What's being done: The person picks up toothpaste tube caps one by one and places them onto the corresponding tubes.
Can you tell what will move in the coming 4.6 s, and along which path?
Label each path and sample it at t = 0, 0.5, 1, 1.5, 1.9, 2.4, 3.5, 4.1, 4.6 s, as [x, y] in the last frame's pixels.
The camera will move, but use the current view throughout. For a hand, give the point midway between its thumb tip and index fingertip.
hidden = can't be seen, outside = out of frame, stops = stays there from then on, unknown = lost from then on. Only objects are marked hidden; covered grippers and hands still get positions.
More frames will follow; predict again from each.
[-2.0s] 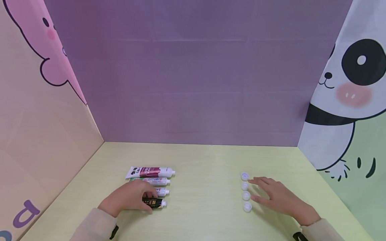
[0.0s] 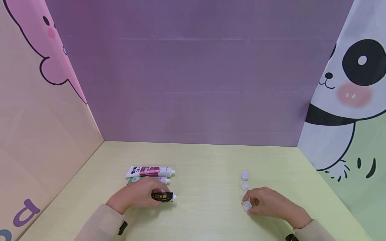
black toothpaste tube: [153, 197] [158, 194] [164, 192] [171, 191] [176, 191] [183, 190] [194, 191] stops
white toothpaste cap: [247, 206] [248, 204] [245, 199] [237, 198] [233, 195] [229, 193] [221, 191] stops
left hand: [160, 196] [165, 194] [171, 192] [178, 192] [183, 190] [190, 191] [201, 192] stops
right hand: [239, 205] [241, 203] [238, 200] [232, 197] [227, 195] [223, 192] [215, 192] [214, 192] [213, 190]

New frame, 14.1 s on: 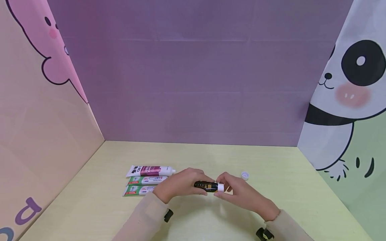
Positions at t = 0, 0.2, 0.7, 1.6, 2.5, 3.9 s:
black toothpaste tube: [197, 185] [197, 185] [198, 185] [207, 187] [207, 198] [206, 209]
white toothpaste cap: [221, 187] [221, 187] [222, 187] [232, 187] [232, 199] [231, 209]
left hand: [205, 188] [205, 189] [205, 188] [185, 185] [185, 196] [185, 207]
right hand: [210, 188] [211, 189] [213, 189] [222, 189] [223, 201] [220, 209]

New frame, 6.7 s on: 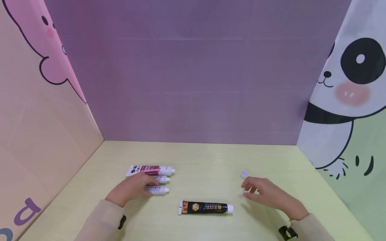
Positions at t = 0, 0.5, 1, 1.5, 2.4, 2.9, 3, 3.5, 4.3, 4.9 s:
green and white toothpaste tube: [148, 191] [148, 192] [148, 189] [151, 188] [155, 187] [165, 186] [166, 185] [171, 185] [183, 183] [190, 185]
white toothpaste cap: [245, 194] [245, 194] [245, 193] [245, 193] [245, 193] [243, 191] [241, 192] [237, 191] [232, 188] [227, 187]
left hand: [151, 190] [151, 191] [152, 187] [154, 187] [159, 186] [167, 186] [168, 186] [173, 186] [185, 184] [194, 186]
right hand: [236, 190] [238, 190] [237, 191] [238, 192] [237, 192] [236, 191] [235, 191] [231, 191] [223, 187] [219, 187]

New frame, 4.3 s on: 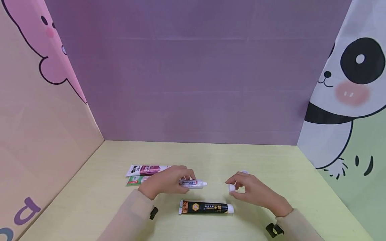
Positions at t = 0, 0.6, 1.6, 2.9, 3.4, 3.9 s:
green and white toothpaste tube: [183, 183] [191, 185] [197, 187] stops
white toothpaste cap: [232, 188] [227, 188] [222, 188] stops
left hand: [185, 184] [194, 186] [199, 188] stops
right hand: [223, 187] [219, 187] [215, 189] [216, 186] [213, 184] [215, 187]

